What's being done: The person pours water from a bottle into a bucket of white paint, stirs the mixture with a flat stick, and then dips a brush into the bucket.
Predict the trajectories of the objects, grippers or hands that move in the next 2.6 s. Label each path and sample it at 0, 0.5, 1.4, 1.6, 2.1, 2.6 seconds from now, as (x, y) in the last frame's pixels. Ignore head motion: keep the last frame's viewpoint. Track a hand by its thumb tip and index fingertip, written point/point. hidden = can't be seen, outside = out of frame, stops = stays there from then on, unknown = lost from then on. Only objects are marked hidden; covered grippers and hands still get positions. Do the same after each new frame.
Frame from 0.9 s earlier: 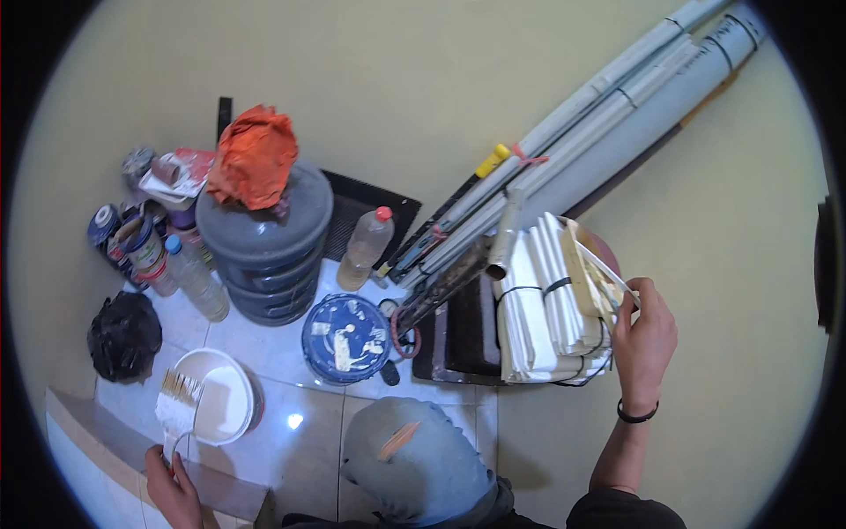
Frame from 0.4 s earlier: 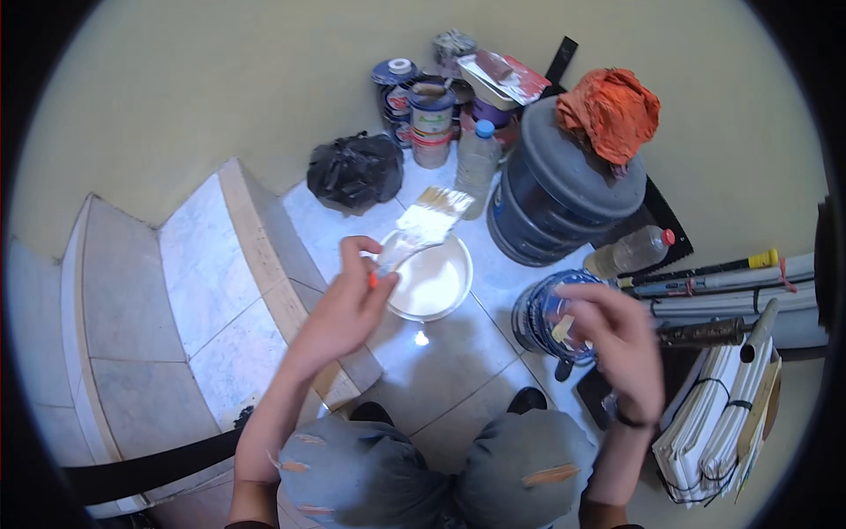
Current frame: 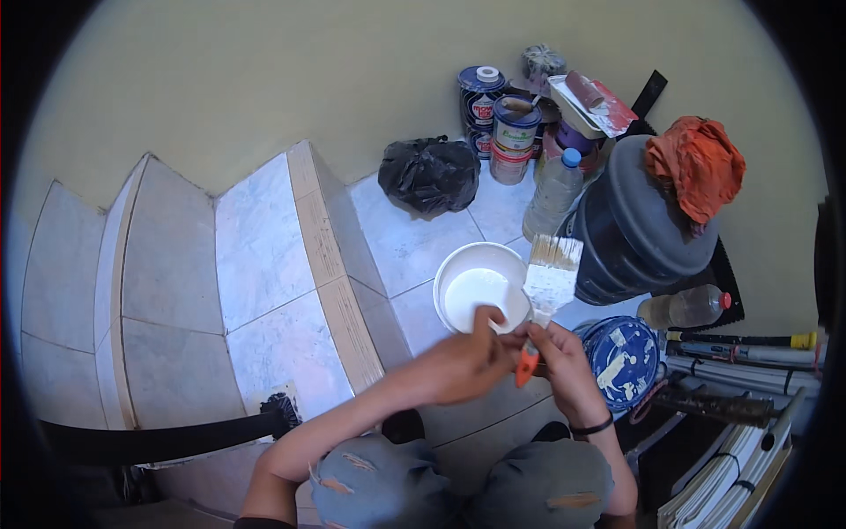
paint brush with orange handle: (545, 298) (580, 298) (527, 272) (548, 243) (265, 83) (179, 221)
small white paint bucket: (481, 288) (481, 288) (477, 271) (471, 228) (225, 107) (176, 245)
left hand: (505, 344)/(488, 319) (431, 243)/(445, 283) (501, 214)/(499, 242) (497, 172)/(489, 212) (166, 85)/(184, 116) (141, 243)/(172, 252)
right hand: (533, 324)/(515, 332) (569, 329)/(552, 335) (560, 298)/(565, 283) (585, 277)/(584, 262) (333, 38)/(362, 38) (180, 212)/(196, 209)

